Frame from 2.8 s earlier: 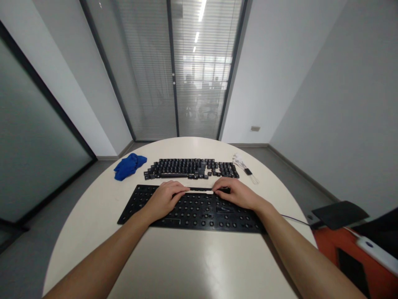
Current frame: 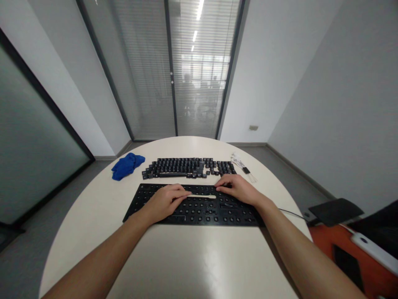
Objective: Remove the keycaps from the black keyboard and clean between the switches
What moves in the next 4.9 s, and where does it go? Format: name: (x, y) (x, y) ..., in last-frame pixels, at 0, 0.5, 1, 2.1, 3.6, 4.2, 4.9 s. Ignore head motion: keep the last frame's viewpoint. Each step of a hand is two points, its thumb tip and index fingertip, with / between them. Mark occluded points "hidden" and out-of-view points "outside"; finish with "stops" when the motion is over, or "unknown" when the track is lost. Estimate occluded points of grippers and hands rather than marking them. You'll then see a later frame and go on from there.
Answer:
white cleaning toothbrush: (200, 196) (200, 201) (199, 202) (198, 207) (201, 214) (200, 214) (194, 196)
left hand: (186, 196)/(194, 195) (185, 199)/(193, 200) (185, 202)/(192, 203) (182, 205)/(190, 205) (186, 211)/(195, 211) (185, 208)/(194, 209) (181, 196)/(188, 195)

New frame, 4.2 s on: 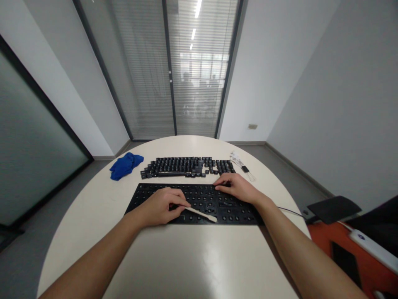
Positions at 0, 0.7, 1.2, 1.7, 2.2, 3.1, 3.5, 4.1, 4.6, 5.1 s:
white cleaning toothbrush: (199, 213) (193, 195) (195, 187) (194, 189) (195, 191) (189, 185) (189, 186) (189, 186) (189, 187) (190, 189)
left hand: (184, 208)/(193, 208) (180, 195)/(186, 195) (184, 191)/(190, 188) (182, 192)/(189, 190) (182, 192)/(189, 192) (178, 187)/(185, 186) (178, 187)/(184, 187) stops

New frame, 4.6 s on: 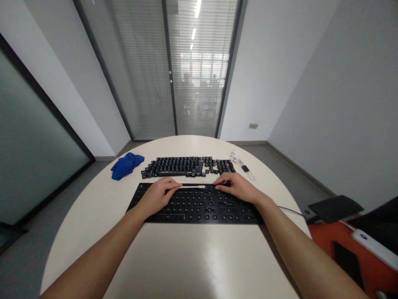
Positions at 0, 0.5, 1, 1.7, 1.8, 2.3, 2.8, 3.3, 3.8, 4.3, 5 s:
white cleaning toothbrush: (190, 187) (190, 189) (191, 190) (192, 193) (192, 193) (194, 198) (195, 201) (197, 207) (195, 208) (200, 208) (194, 191)
left hand: (178, 187)/(185, 186) (179, 188)/(185, 189) (178, 188)/(184, 189) (180, 192)/(186, 192) (180, 192)/(186, 193) (180, 195)/(188, 196) (182, 198)/(190, 199) (182, 201)/(191, 202) (182, 203)/(188, 205) (186, 204)/(193, 204) (182, 191)/(187, 190)

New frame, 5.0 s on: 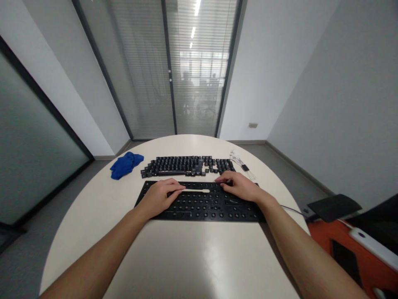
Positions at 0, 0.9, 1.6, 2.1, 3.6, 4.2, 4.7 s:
white cleaning toothbrush: (193, 190) (191, 192) (192, 204) (195, 203) (189, 184) (193, 191) (196, 201)
left hand: (181, 190)/(186, 189) (179, 191)/(185, 191) (179, 196)/(187, 197) (182, 197)/(190, 198) (178, 186)/(182, 185) (180, 190)/(186, 190) (182, 196)/(189, 196)

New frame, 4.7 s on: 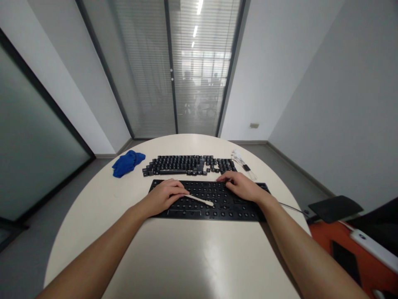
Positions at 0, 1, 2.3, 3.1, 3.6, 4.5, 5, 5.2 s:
white cleaning toothbrush: (197, 199) (197, 206) (187, 184) (187, 182) (186, 181) (188, 182) (185, 182) (184, 182)
left hand: (184, 194)/(191, 194) (185, 197)/(192, 197) (176, 183)/(180, 183) (175, 182)/(179, 182) (174, 182)/(178, 181) (175, 182)/(180, 182) (174, 182)/(178, 183) (172, 182)/(176, 182)

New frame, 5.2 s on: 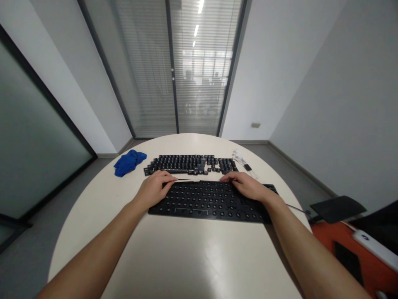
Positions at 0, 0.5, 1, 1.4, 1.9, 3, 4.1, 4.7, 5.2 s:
white cleaning toothbrush: (185, 181) (187, 181) (191, 187) (185, 185) (194, 188) (192, 191) (199, 198) (187, 196) (196, 202)
left hand: (174, 181)/(178, 181) (175, 183)/(180, 181) (179, 186)/(184, 187) (174, 185)/(178, 186) (181, 190)/(187, 189) (179, 191)/(185, 191) (186, 198)/(192, 199) (173, 195)/(181, 194) (181, 202)/(189, 202)

